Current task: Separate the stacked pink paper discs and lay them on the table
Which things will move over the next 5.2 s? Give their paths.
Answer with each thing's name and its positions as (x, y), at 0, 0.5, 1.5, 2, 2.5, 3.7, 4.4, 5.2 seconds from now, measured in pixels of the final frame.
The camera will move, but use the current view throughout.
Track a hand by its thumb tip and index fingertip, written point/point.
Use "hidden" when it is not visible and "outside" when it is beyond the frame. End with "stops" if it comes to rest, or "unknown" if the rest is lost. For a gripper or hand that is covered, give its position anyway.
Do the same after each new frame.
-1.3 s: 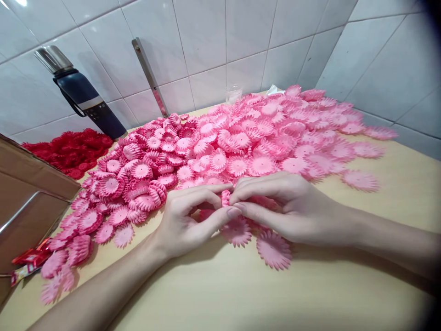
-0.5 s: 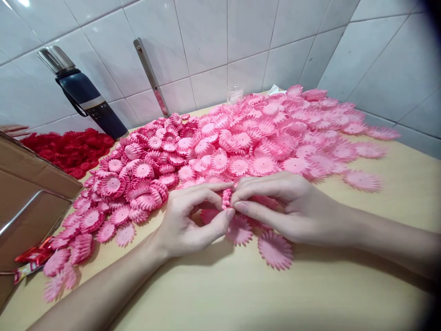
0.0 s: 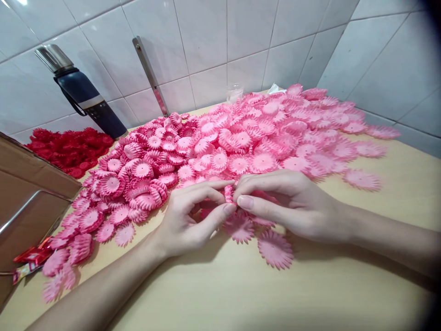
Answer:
stack of pink paper discs: (229, 194) (231, 196) (224, 190) (227, 187) (231, 190) (176, 174) (231, 189) (219, 192)
left hand: (234, 208)/(232, 215) (233, 205)/(232, 217) (219, 196)/(213, 206) (228, 203)/(222, 186) (228, 206)/(229, 187) (175, 166)/(188, 175) (230, 204)/(231, 200) (211, 189)/(205, 195)
right hand: (238, 207)/(239, 220) (235, 208)/(239, 218) (236, 200)/(234, 195) (238, 198)/(238, 200) (239, 192)/(236, 207) (248, 193)/(254, 203) (230, 207)/(234, 205) (249, 198)/(249, 211)

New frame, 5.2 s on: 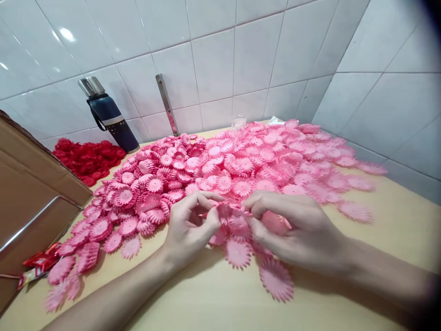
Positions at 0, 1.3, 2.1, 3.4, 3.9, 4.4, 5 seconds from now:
stack of pink paper discs: (226, 211) (238, 213) (234, 219) (227, 210) (227, 213) (231, 222) (202, 193)
left hand: (219, 208)/(213, 213) (231, 212)/(233, 203) (233, 211)/(232, 209) (235, 209)/(217, 219) (238, 214)/(221, 223) (242, 223)/(219, 224) (215, 196)/(202, 200)
right hand: (253, 220)/(253, 231) (233, 224)/(246, 221) (239, 216)/(265, 231) (235, 228)/(259, 238) (238, 226)/(251, 240) (245, 245)/(251, 255) (267, 241)/(284, 256)

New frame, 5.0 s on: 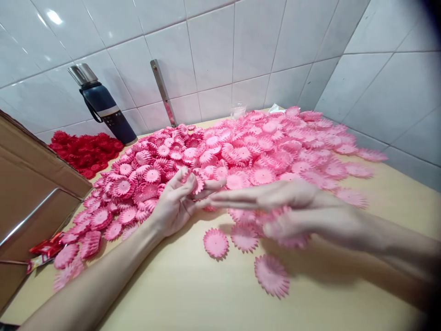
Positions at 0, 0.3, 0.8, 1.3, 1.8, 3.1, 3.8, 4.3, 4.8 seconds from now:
stack of pink paper discs: (197, 182) (209, 196) hidden hidden hidden hidden hidden hidden hidden
stack of light pink paper discs: hidden (246, 182) (228, 201) (226, 201) (231, 201) (242, 193) (233, 202) (234, 200) (236, 182)
left hand: (209, 185)/(197, 190) (219, 195)/(208, 192) (233, 213)/(227, 210) (226, 198)/(216, 218) (235, 205)/(227, 210) (214, 191)/(211, 201) (230, 209)/(233, 214) (216, 193)/(215, 203) (210, 185)/(207, 178)
right hand: (259, 225)/(275, 240) (241, 183)/(244, 195) (233, 210)/(241, 224) (232, 216)/(233, 221) (232, 213)/(238, 226) (266, 181)/(268, 194) (231, 214)/(240, 217) (244, 200)/(251, 206) (246, 184)/(252, 180)

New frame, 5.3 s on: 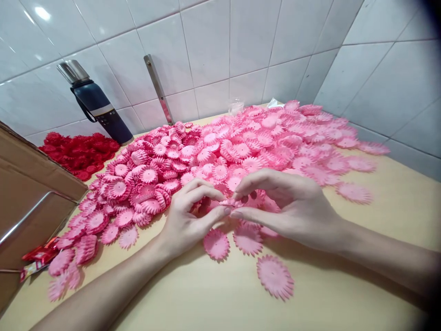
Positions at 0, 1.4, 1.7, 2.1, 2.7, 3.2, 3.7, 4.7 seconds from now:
left hand: (230, 206)/(227, 203) (235, 220)/(236, 193) (234, 219)/(233, 188) (233, 222)/(233, 189) (233, 224)/(226, 210) (235, 223)/(231, 211) (234, 220)/(230, 210) (236, 219)/(234, 212)
right hand: (235, 215)/(237, 198) (236, 209)/(233, 214) (234, 214)/(231, 215) (236, 213)/(237, 224) (236, 218)/(236, 226) (235, 219)/(233, 226) (236, 214)/(236, 226) (237, 215)/(236, 224)

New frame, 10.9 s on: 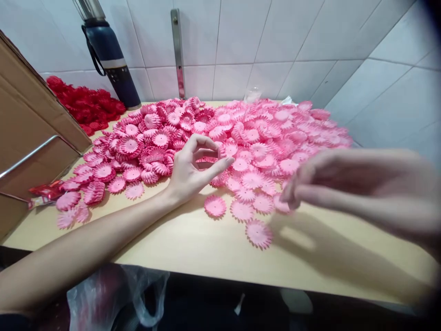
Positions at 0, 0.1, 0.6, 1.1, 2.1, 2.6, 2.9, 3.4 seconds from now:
left hand: (232, 163)/(217, 154) (234, 163)/(222, 146) (239, 143)/(242, 132) (242, 147)/(236, 141) (241, 149)/(240, 137) (238, 144)/(241, 140) (238, 144)/(239, 139) (239, 149)/(242, 142)
right hand: (289, 186)/(292, 183) (285, 153)/(288, 157) (247, 137)/(244, 144) (240, 148)/(238, 153) (243, 147)/(240, 150) (243, 151)/(246, 156) (246, 145)/(243, 154) (241, 153)/(239, 155)

